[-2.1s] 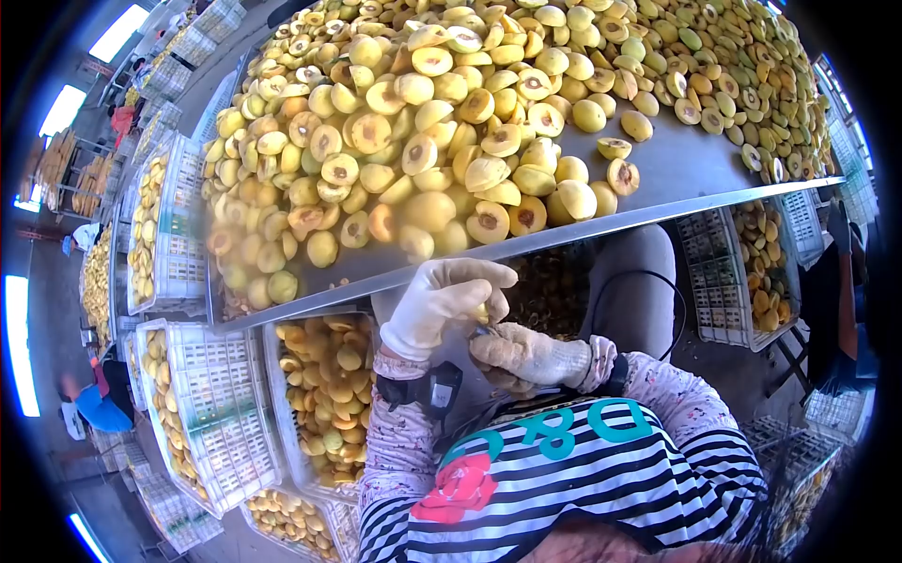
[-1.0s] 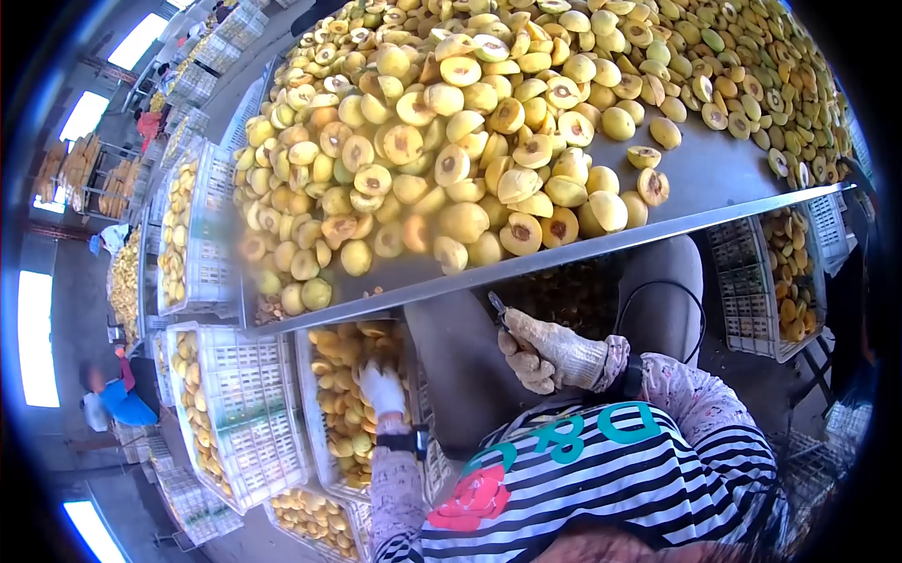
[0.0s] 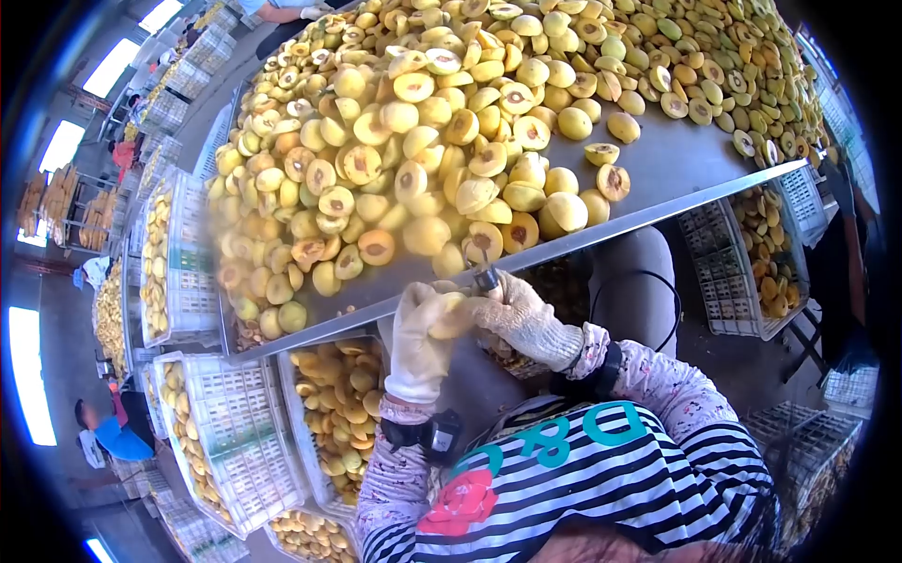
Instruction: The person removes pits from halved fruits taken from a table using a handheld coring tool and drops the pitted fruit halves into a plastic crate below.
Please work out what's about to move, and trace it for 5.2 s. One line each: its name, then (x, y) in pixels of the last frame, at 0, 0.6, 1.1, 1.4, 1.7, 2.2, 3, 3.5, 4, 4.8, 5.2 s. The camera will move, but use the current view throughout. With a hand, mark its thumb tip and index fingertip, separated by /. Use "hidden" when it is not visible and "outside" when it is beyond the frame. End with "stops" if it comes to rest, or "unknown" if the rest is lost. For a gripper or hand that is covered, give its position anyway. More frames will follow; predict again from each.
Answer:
metal coring tool with dark handle: (488, 279) (483, 370) (473, 319) (479, 321) (479, 326) (477, 330) (464, 347) (466, 321) (488, 307) (462, 330) (471, 333)
yellow peach half: (450, 315) (446, 310) (454, 302) (466, 301) (460, 303) (459, 310) (453, 322) hidden hidden hidden hidden
orange-yellow peach half: (375, 246) (375, 246) (375, 246) (375, 246) (375, 246) (375, 246) (375, 246) (375, 246) (387, 245) (423, 316) (446, 314)
left hand: (434, 297)/(437, 287) (447, 290)/(453, 280) (415, 280)/(434, 260) (433, 272)/(447, 254) (431, 292)/(436, 264) (437, 291)/(443, 262) (421, 286)/(443, 253) (350, 388)/(344, 379) (389, 258)/(375, 240) (400, 289)/(442, 285) (432, 275)/(453, 261)
right hand: (468, 309)/(463, 297) (475, 393)/(466, 377) (459, 333)/(456, 337) (467, 339)/(464, 350) (466, 347)/(472, 361) (468, 354)/(470, 366) (481, 324)/(489, 376) (470, 321)/(485, 359) (488, 324)/(501, 348) (452, 351)/(451, 346) (459, 354)/(458, 352)

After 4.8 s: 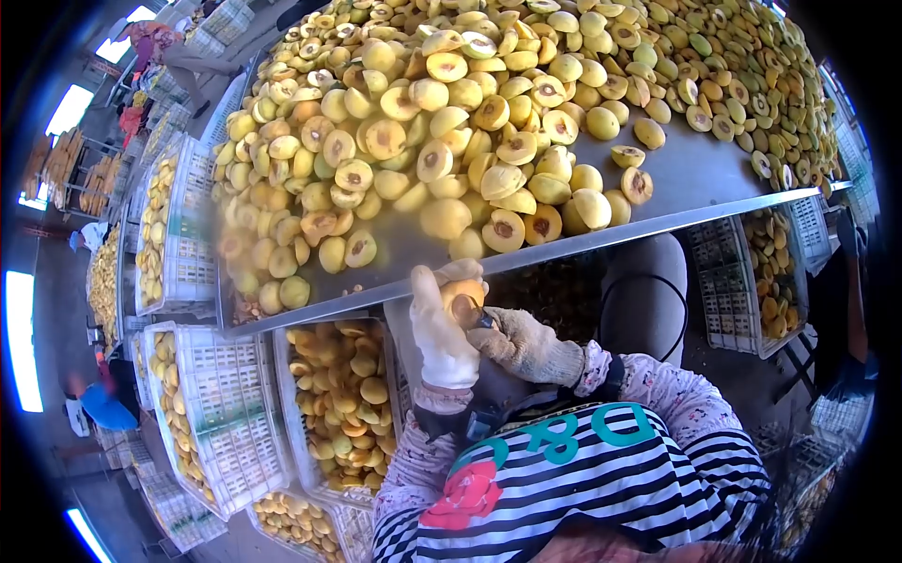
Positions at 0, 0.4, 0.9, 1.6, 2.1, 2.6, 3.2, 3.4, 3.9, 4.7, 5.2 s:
metal coring tool with dark handle: (481, 318) (490, 323) (495, 324) (533, 315) (478, 304) (497, 288) (500, 362) (505, 311) (503, 321) (503, 330) (488, 297)
orange-yellow peach half: (462, 298) (480, 299) (486, 297) (485, 277) hidden hidden hidden hidden hidden hidden hidden
pale yellow peach half: (359, 249) (359, 249) (359, 249) (359, 249) (359, 249) (417, 273) (471, 290) (480, 295) (496, 294) (487, 291) hidden
left hand: (424, 270)/(465, 270) (458, 258)/(480, 246) (461, 272)/(490, 269) (450, 245)/(490, 242) (317, 312)/(314, 306) (430, 270)/(410, 247) (457, 269)/(464, 258) (439, 267)/(477, 257) (468, 271)/(495, 264) (468, 253)/(491, 245) (338, 342)/(336, 338)
right hand: (470, 340)/(466, 335) (478, 343)/(473, 341) (485, 335)/(484, 355) (537, 300)/(545, 353) (493, 309)/(494, 356) (476, 308)/(482, 306) (502, 394)/(500, 385) (498, 327)/(498, 334) (491, 340)/(478, 348) (519, 310)/(532, 364) (503, 306)/(504, 350)

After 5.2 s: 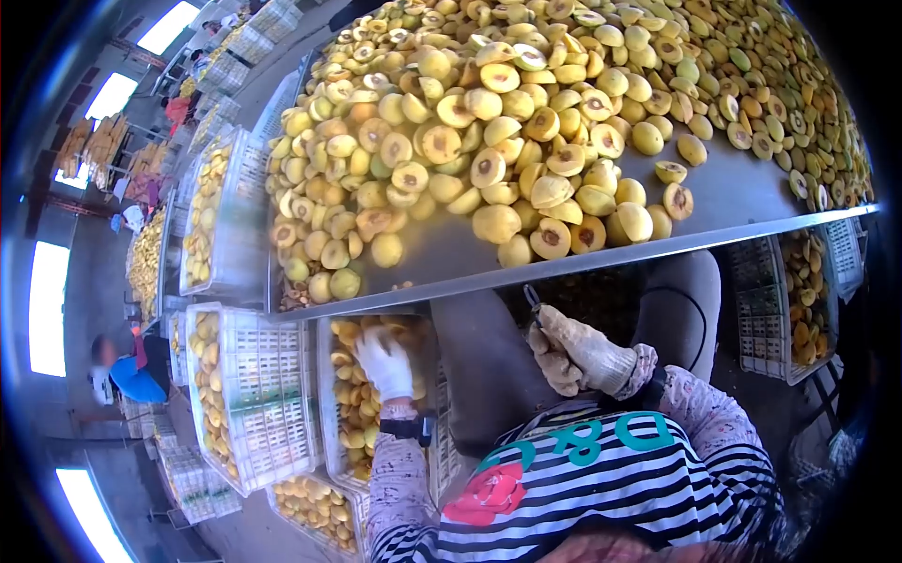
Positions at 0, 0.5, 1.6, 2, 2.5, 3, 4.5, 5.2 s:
metal coring tool with dark handle: (533, 300) (534, 307) (539, 360) (534, 316) (542, 324) (538, 327) (508, 326) (489, 334)
yellow peach half: (386, 249) (433, 260) (516, 302) (519, 298) (531, 301) (537, 297) hidden hidden
bruised orange peach half: (374, 222) (374, 222) (374, 222) (374, 222) (374, 222) (374, 222) (374, 222) (457, 325)
left hand: (384, 334)/(382, 330) (432, 258)/(424, 238) (512, 284)/(522, 276) (484, 277)/(511, 270) (509, 281)/(525, 266) (527, 261)/(553, 254) (369, 322)/(365, 316) (434, 308)/(451, 294)
right hand: (546, 309)/(543, 351) (538, 327)/(545, 352) (529, 391)/(532, 389) (523, 329)/(514, 333) (525, 341)/(515, 338) (558, 309)/(560, 363) (510, 344)/(521, 366) (477, 352)/(486, 358)

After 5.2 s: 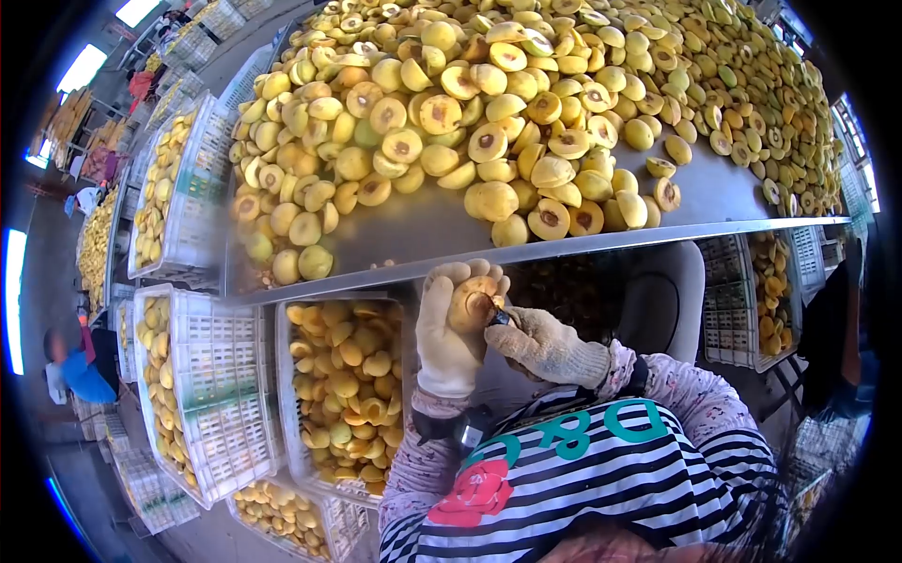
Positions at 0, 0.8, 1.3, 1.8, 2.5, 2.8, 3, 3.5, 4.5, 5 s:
metal coring tool with dark handle: (498, 314) (532, 313) (530, 318) (539, 342) (537, 300) (525, 302) (532, 294) (513, 300) (511, 302) (520, 296)
bruised orange peach half: (474, 301) (518, 288) (523, 287) (487, 294) hidden hidden hidden hidden hidden hidden
small yellow peach core: hidden hidden hidden (507, 346) hidden hidden hidden (477, 406) (477, 406) (465, 389)
left hand: (443, 282)/(462, 268) (498, 255)/(506, 230) (499, 260)/(524, 249) (463, 250)/(503, 263) (382, 356)/(383, 341) (451, 405)/(456, 395) (461, 385)/(455, 371) (465, 372)/(461, 359) (453, 418)/(453, 416) (442, 400)/(441, 400)
right hand: (488, 333)/(491, 341) (530, 324)/(528, 353) (542, 315)/(541, 358) (546, 360)/(551, 358) (539, 319)/(548, 332) (524, 319)/(539, 330) (528, 311)/(545, 325) (509, 317)/(531, 332) (503, 313)/(527, 329) (514, 309)/(532, 326)

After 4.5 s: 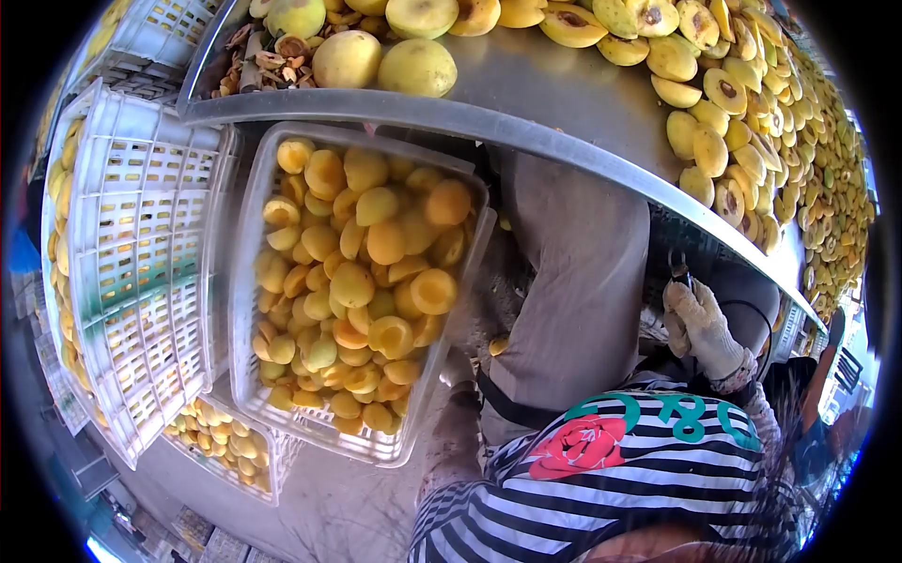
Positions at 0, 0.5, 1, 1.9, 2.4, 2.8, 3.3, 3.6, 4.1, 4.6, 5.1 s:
metal coring tool with dark handle: (679, 272) (690, 270) (706, 276) (722, 272) (699, 276) (721, 288) (720, 292) (744, 308) (757, 290) (780, 265) (765, 300)
greenish-yellow peach half: (417, 69) (417, 69) (417, 69) (417, 69) (417, 69) (417, 69) (445, 77) (687, 142) (732, 212) (754, 261) (742, 272)
small yellow peach core: (498, 345) (543, 342) (661, 331) hidden hidden hidden hidden hidden hidden hidden hidden
left hand: (450, 343)/(447, 339) (481, 335)/(481, 335) (635, 349)/(666, 293) (517, 258)/(510, 244) (474, 381)/(482, 366) (360, 211)/(325, 197) (492, 83)/(437, 41) (738, 199)/(724, 96) (518, 32)/(486, 7) (760, 286)/(789, 274) (783, 253)/(768, 245)
right hand: (676, 284)/(673, 307) (684, 284)/(682, 307) (696, 283)/(692, 306) (713, 274)/(702, 288) (696, 296)/(691, 310) (716, 305)/(707, 317) (723, 317)/(703, 311) (749, 333)/(725, 324) (755, 314)/(744, 313) (781, 271)/(764, 288) (771, 316)/(744, 325)

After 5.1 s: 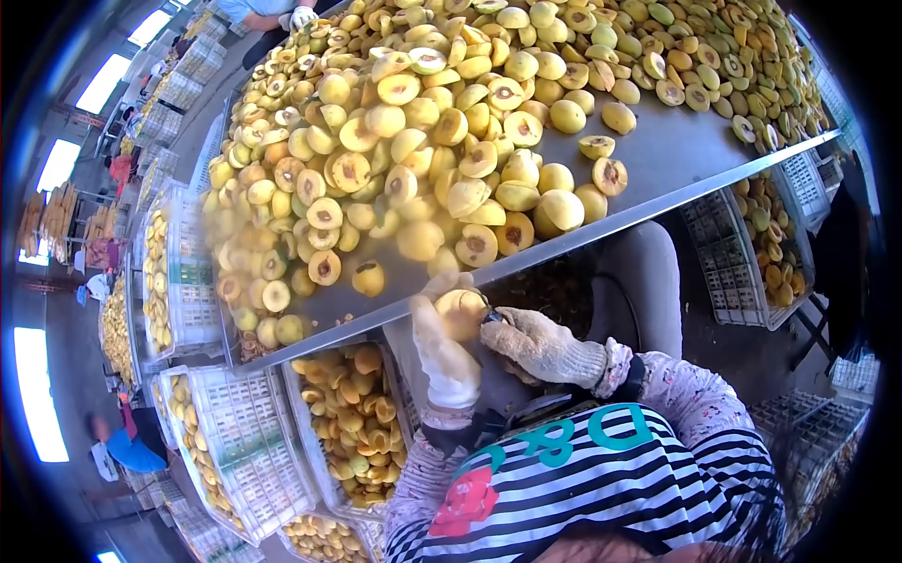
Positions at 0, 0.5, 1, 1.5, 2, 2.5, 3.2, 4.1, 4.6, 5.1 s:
metal coring tool with dark handle: (492, 315) (488, 331) (493, 338) (520, 365) (466, 320) (485, 329) (478, 335) (468, 346) (479, 347) (470, 359)
greenish-yellow peach half: (459, 312) (464, 322) (480, 317) (472, 324) hidden hidden hidden hidden hidden hidden
dark-spotted yellow peach half: (368, 279) (368, 279) (368, 279) (368, 279) (368, 279) (365, 263) (456, 318) (445, 332) (461, 317) (468, 331)
left hand: (414, 300)/(450, 280) (438, 294)/(451, 295) (453, 282)/(472, 265) (455, 297)/(475, 283) (312, 388)/(304, 388) (378, 272)/(366, 249) (424, 294)/(456, 293) (412, 309)/(426, 295) (422, 296)/(442, 271) (439, 295)/(459, 271)
right hand: (484, 332)/(488, 348) (479, 348)/(476, 353) (484, 355)/(487, 373) (520, 365)/(518, 378) (468, 340)/(481, 355) (485, 352)/(495, 361) (467, 356)/(466, 339) (457, 370)/(455, 359) (479, 355)/(488, 379) (482, 349)/(501, 389)

